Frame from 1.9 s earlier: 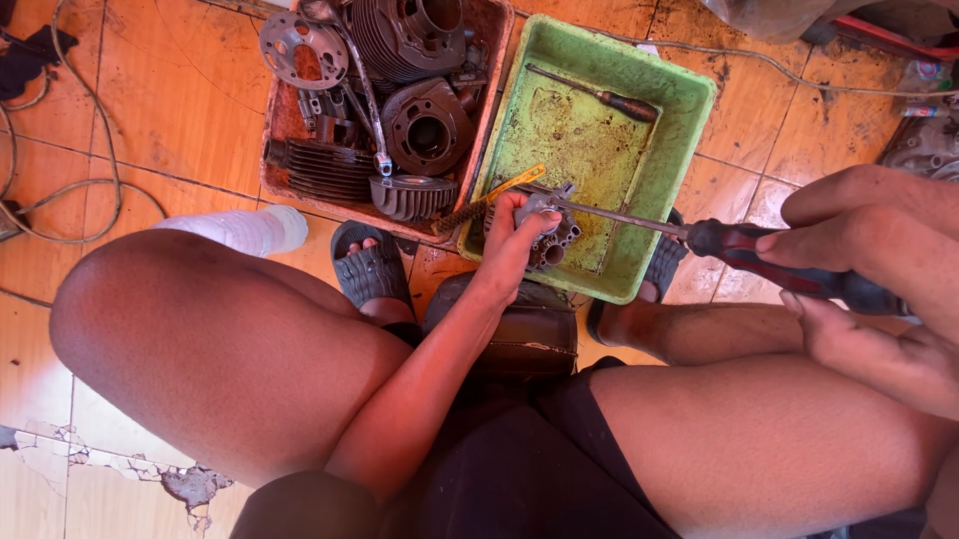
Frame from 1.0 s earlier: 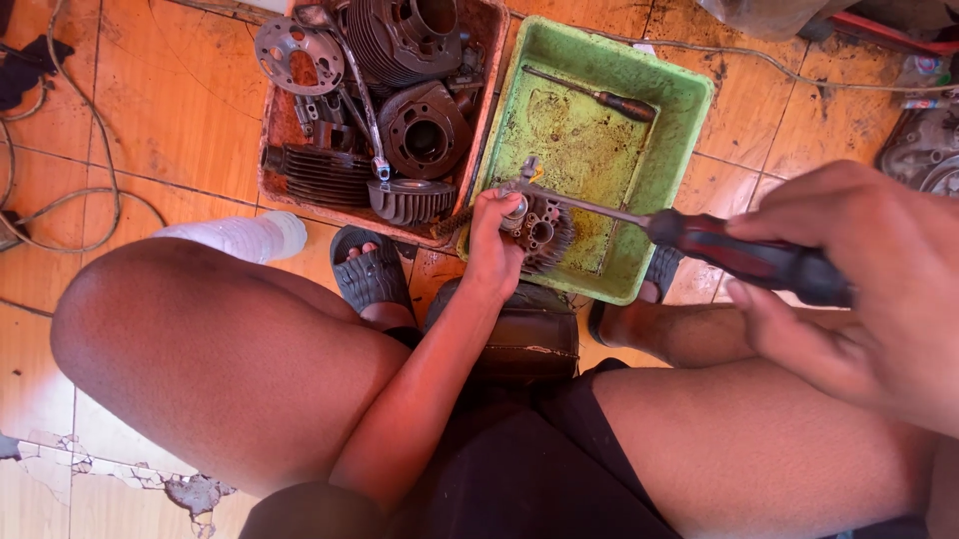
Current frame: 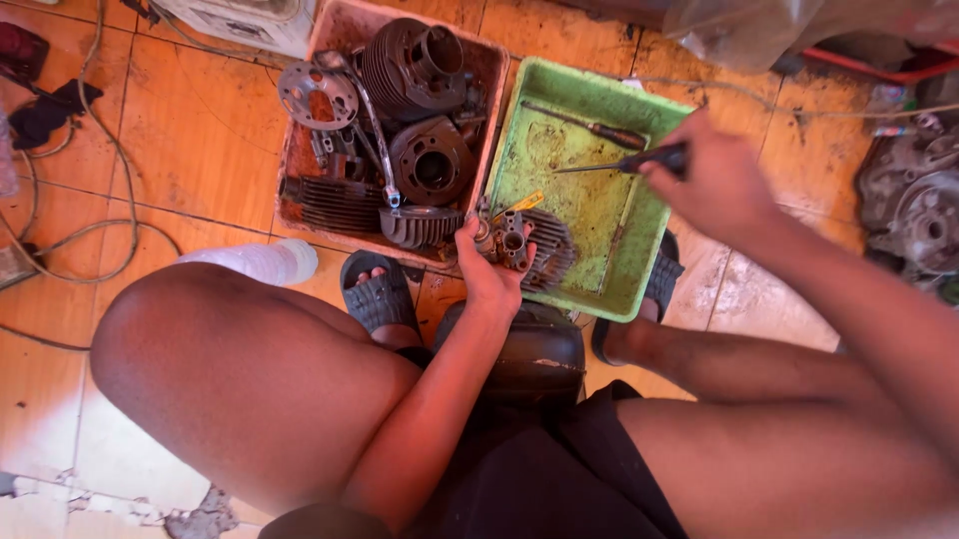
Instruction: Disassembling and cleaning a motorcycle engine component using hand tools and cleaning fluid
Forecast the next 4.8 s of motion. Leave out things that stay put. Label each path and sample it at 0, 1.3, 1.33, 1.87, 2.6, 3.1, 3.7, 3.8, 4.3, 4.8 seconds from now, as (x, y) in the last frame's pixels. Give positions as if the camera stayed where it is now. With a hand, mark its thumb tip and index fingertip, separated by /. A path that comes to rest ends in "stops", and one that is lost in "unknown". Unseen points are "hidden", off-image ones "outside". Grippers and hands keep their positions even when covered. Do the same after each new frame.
grey metal carburetor body: (506, 240) (542, 220) (540, 222) (507, 233) (514, 232) (501, 225) stops
long screwdriver with red and black handle: (626, 165) (546, 183) stops
screwdriver with dark brown handle: (593, 129) (588, 137) (587, 145) (552, 170) (577, 152) (661, 242) (622, 284) (621, 282) (617, 286) (609, 286)
left hand: (475, 221)/(490, 218) (506, 218)/(536, 204) (505, 218)/(539, 204) (459, 218)/(510, 203) (480, 212)/(505, 203) (493, 213)/(481, 219) (515, 219)/(495, 223) stops
right hand: (647, 178)/(666, 157) (623, 145)/(627, 148) (621, 147)/(625, 149) (565, 180)/(587, 176) (581, 154)/(586, 183) (709, 276)/(689, 232) (650, 333)/(645, 274) (644, 334)/(647, 273) (638, 335)/(636, 277) (622, 340)/(629, 281)

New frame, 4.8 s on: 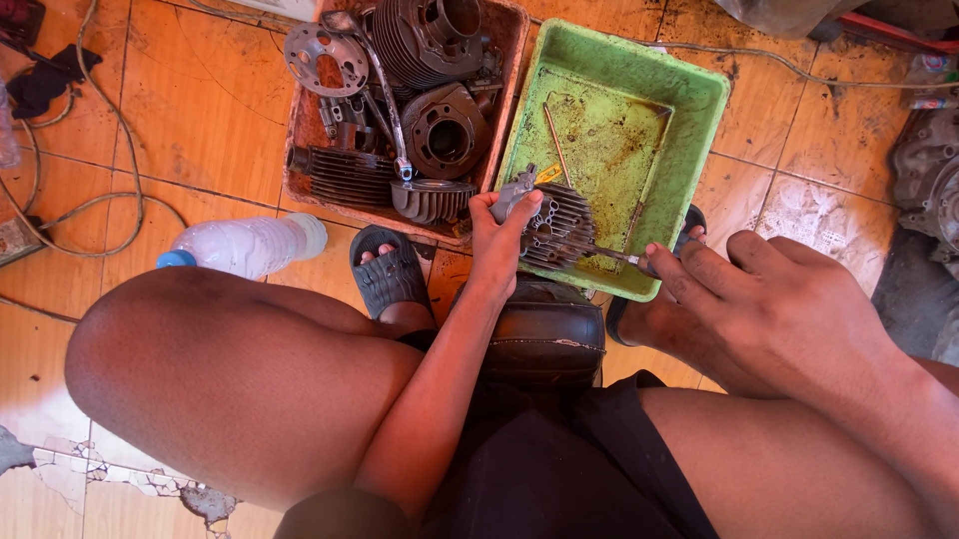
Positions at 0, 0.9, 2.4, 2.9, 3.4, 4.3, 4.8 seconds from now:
screwdriver with dark brown handle: (637, 260) (631, 249) (604, 243) (605, 249) (610, 244) (613, 230) (611, 239)
left hand: (534, 194)/(507, 197) (522, 193)/(497, 193) (511, 189)/(490, 199) stops
right hand: (649, 317)/(658, 255) (699, 292)/(691, 240) (631, 286)/(709, 221) (645, 295)/(663, 247) (650, 294)/(723, 243) (665, 260)/(707, 189) (670, 260)/(726, 231)

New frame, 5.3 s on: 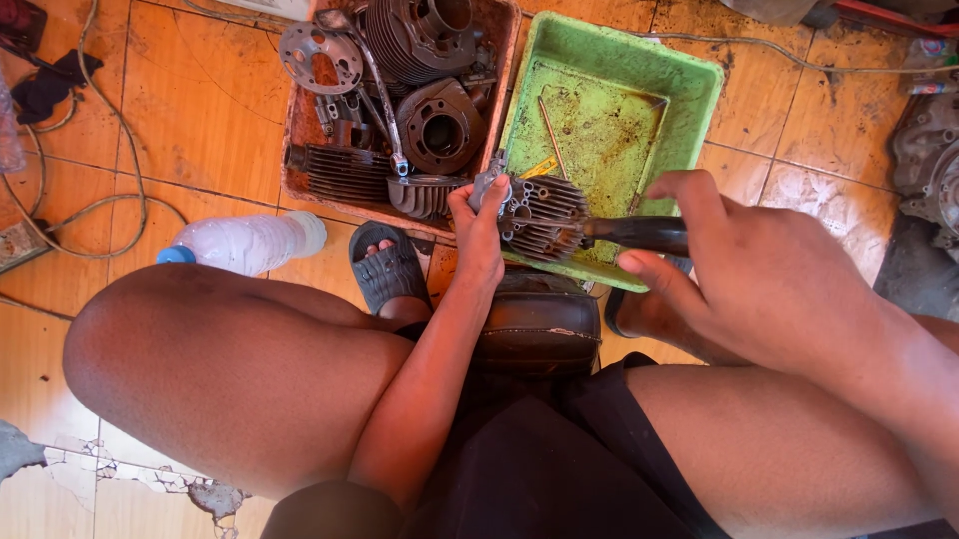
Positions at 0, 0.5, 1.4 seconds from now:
right hand: (635, 266)/(673, 200) (619, 281)/(663, 238) (644, 266)/(652, 200)

